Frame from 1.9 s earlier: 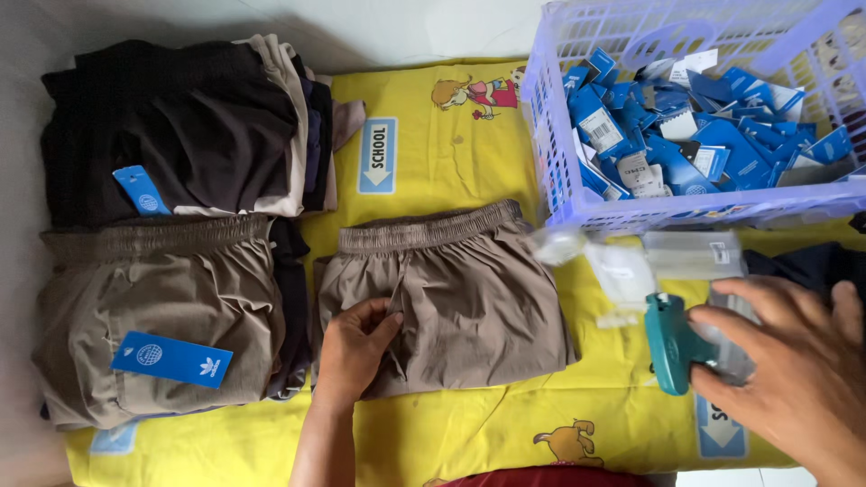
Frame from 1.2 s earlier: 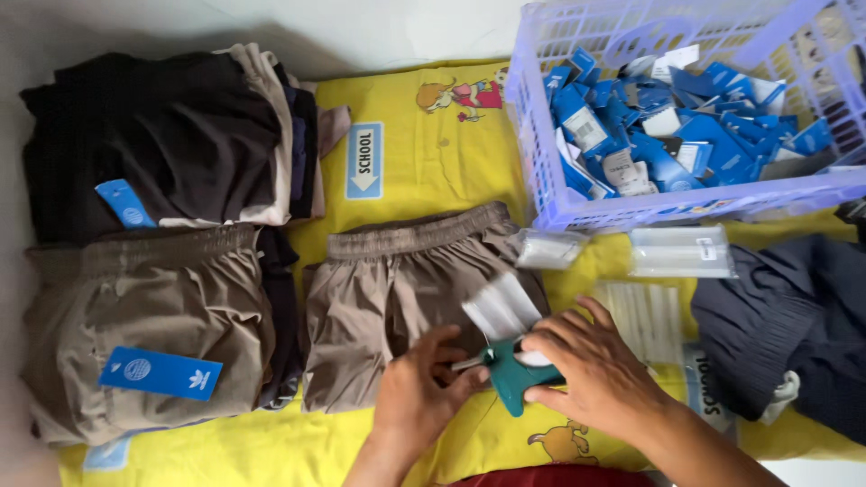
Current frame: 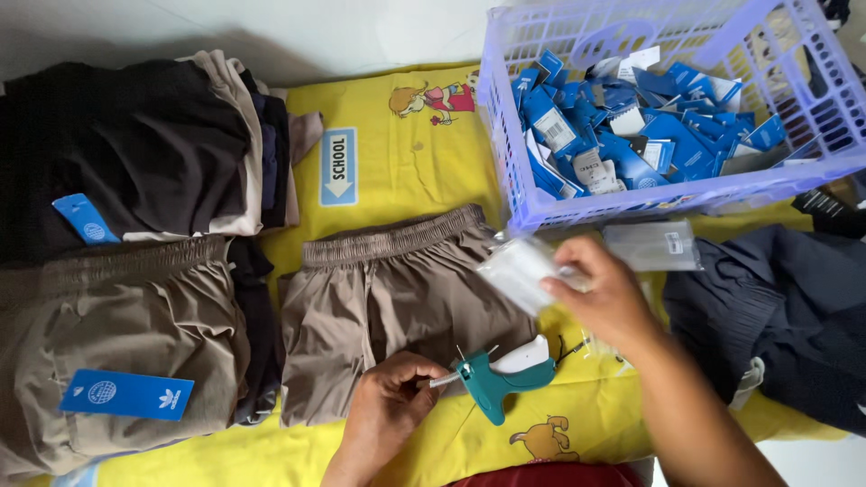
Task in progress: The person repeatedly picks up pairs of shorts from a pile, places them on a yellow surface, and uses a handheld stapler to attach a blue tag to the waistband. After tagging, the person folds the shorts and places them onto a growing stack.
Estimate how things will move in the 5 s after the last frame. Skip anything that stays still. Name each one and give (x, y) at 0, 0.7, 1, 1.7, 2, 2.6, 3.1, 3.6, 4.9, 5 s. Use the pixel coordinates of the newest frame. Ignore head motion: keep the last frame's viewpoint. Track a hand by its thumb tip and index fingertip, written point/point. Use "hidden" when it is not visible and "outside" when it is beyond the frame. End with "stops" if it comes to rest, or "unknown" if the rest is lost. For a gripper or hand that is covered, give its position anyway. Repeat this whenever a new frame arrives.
blue barcode tag: hidden hidden hidden hidden hidden (553, 118) (577, 155) (415, 313) (404, 285) (406, 285)
clear packet of fasteners: (525, 275) (623, 267) stops
clear packet of fasteners: (618, 319) (618, 319) (623, 295) (717, 229) (767, 238) (767, 238) hidden hidden hidden hidden
left hand: (442, 390)/(448, 387) (443, 385)/(450, 376) (445, 383)/(450, 374) (438, 387)/(448, 374) (443, 384)/(450, 374) (443, 381)/(450, 375) (401, 357)/(405, 346) (357, 335)/(345, 322) (364, 333)/(343, 325) (364, 333)/(344, 325)
right hand: (549, 293)/(560, 275) (604, 378)/(592, 324) (641, 327)/(625, 300) (706, 303)/(694, 259) (643, 174)/(629, 183) (557, 156)/(585, 163) (595, 194)/(609, 165) (446, 312)/(454, 313) (398, 325)/(400, 305) (397, 326)/(400, 303)

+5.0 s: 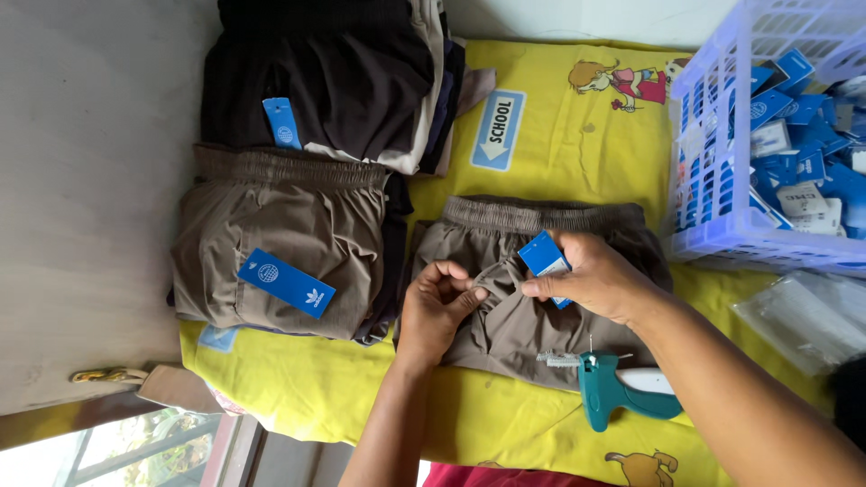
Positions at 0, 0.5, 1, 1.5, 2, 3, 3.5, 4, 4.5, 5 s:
teal tagging gun: (621, 391) (621, 391) (621, 391) (621, 391) (621, 391) (621, 391) (621, 391) (607, 382) (550, 327) (537, 313)
blue barcode tag: (548, 265) (554, 264) (541, 271) (550, 269) (553, 274) (537, 294) (529, 291) (530, 287) (514, 278) (508, 269)
left hand: (486, 298)/(468, 284) (506, 296)/(494, 287) (494, 297)/(485, 272) (511, 281)/(501, 279) (500, 271)/(500, 272) (495, 278)/(503, 274) (495, 288)/(497, 273) stops
right hand: (527, 302)/(536, 282) (535, 304)/(543, 282) (523, 295)/(533, 284) (520, 288)/(530, 284) (529, 297)/(540, 294) (516, 286)/(522, 285) (566, 281)/(573, 255) (619, 419)/(611, 346) (580, 334)/(541, 284) (574, 317)/(524, 275)

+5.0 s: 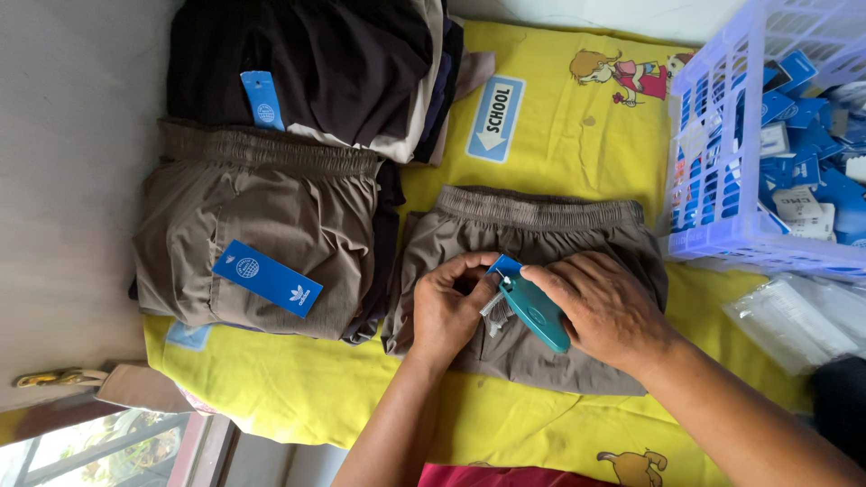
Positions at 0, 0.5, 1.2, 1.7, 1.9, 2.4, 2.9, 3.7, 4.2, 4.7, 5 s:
teal tagging gun: (533, 313) (529, 308) (531, 308) (540, 309) (541, 314) (549, 318) (558, 312) stops
blue barcode tag: (506, 268) (511, 269) (508, 264) (513, 270) (512, 272) (515, 283) (519, 279) (521, 287) (524, 287) (522, 289) (527, 281)
left hand: (499, 285)/(498, 268) (501, 288)/(508, 268) (499, 293)/(497, 274) (500, 289)/(509, 281) (490, 279)/(498, 267) (508, 291)/(510, 278) (502, 286)/(505, 272) (516, 296)/(515, 289) (519, 298)/(521, 289) (519, 303)/(524, 287) (518, 300)/(527, 276)
right hand: (570, 317)/(524, 274) (568, 299)/(521, 269) (569, 295)/(526, 268) (544, 303)/(524, 270) (545, 308)/(533, 275) (537, 315)/(534, 279) (539, 308)/(538, 290) (542, 311)/(533, 297) (541, 312)/(534, 296) (540, 314)/(531, 298) (540, 312)/(529, 290)

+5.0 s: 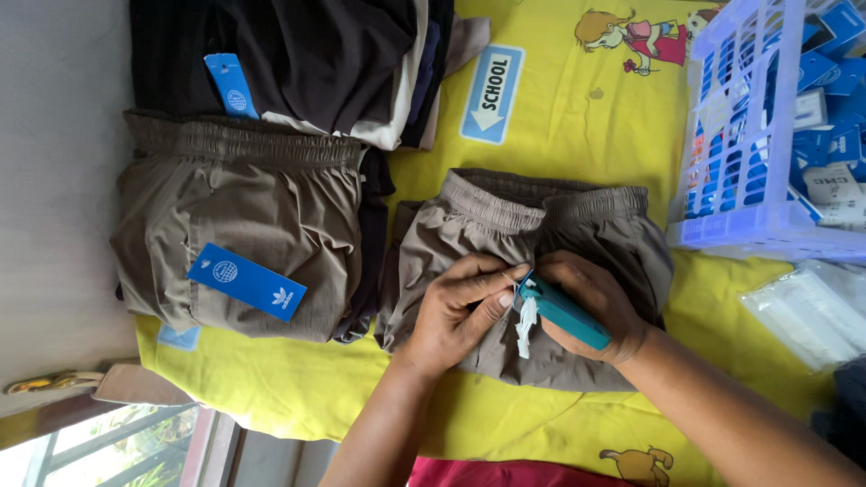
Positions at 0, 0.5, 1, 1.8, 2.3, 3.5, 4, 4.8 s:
brown shorts: (530, 279) (528, 283) (526, 282) (528, 287) (532, 291) (535, 306) (422, 266) (229, 252)
teal tagging gun: (566, 313) (562, 318) (565, 321) (568, 331) (701, 326) (753, 344) stops
blue barcode tag: (522, 285) (518, 287) (519, 293) (522, 294) (215, 228) stops
left hand: (515, 302)/(524, 275) (513, 307)/(524, 275) (517, 314)/(526, 281) (510, 305)/(513, 285) (504, 296)/(487, 253) (448, 312)/(442, 274) (267, 273)/(240, 226) (183, 171)/(154, 122)
right hand: (541, 309)/(528, 287) (531, 320)/(535, 295) (532, 327)/(546, 308) (566, 328)/(564, 302) (702, 341)/(718, 299) (616, 316)/(636, 315) (534, 288)/(532, 269) (220, 256)/(205, 169)

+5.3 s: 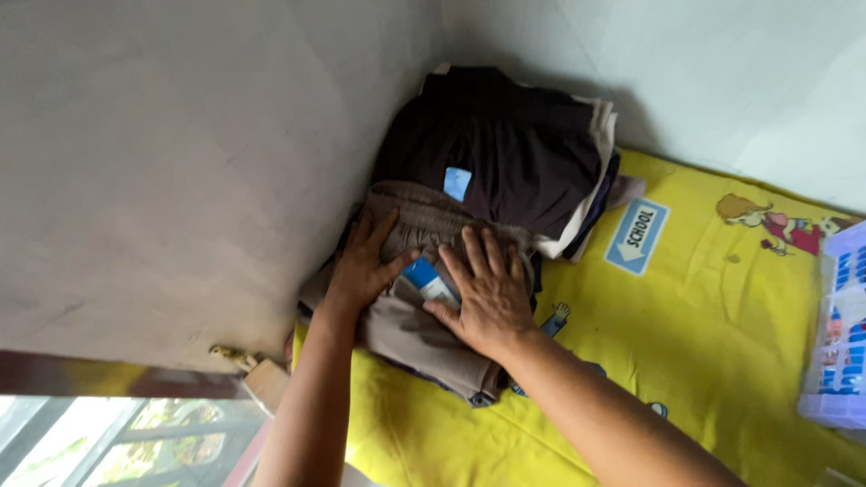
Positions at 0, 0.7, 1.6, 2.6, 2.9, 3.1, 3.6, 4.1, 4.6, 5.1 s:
brown shorts: (426, 291) (474, 318) stops
dark navy shorts: outside outside outside outside outside (753, 346) (751, 330) (675, 416) (722, 434) (697, 405)
left hand: (422, 259)/(399, 220) (389, 252)/(383, 225) outside outside (649, 304)/(692, 294) (674, 179)/(701, 170) (571, 428)/(615, 402) outside (604, 347)/(624, 311) (660, 425)/(653, 379)
right hand: (425, 311)/(445, 255) (519, 383)/(529, 336) outside outside outside outside outside outside outside (705, 453)/(749, 403)

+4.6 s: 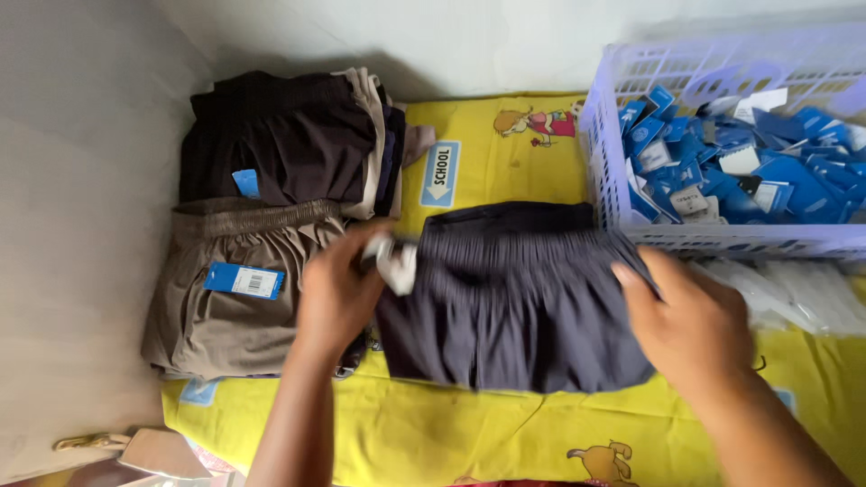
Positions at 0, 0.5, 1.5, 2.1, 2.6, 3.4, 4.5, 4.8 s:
dark navy shorts: (514, 300) (521, 285) (500, 269) (510, 272) (512, 272) (510, 269) (521, 269) (519, 275)
left hand: (385, 271)/(390, 235) (477, 316)/(465, 283) (466, 277)/(455, 280) (474, 298)/(474, 296) (496, 289)/(499, 290) (503, 284)/(508, 283) (492, 285)/(475, 273) (490, 287)/(468, 280)
right hand: (625, 280)/(642, 262) (526, 323)/(544, 269) (518, 222)/(518, 218) (518, 297)/(518, 291) (520, 295)/(520, 293) (515, 297)/(517, 292) (523, 295)/(523, 289) (615, 250)/(614, 253)

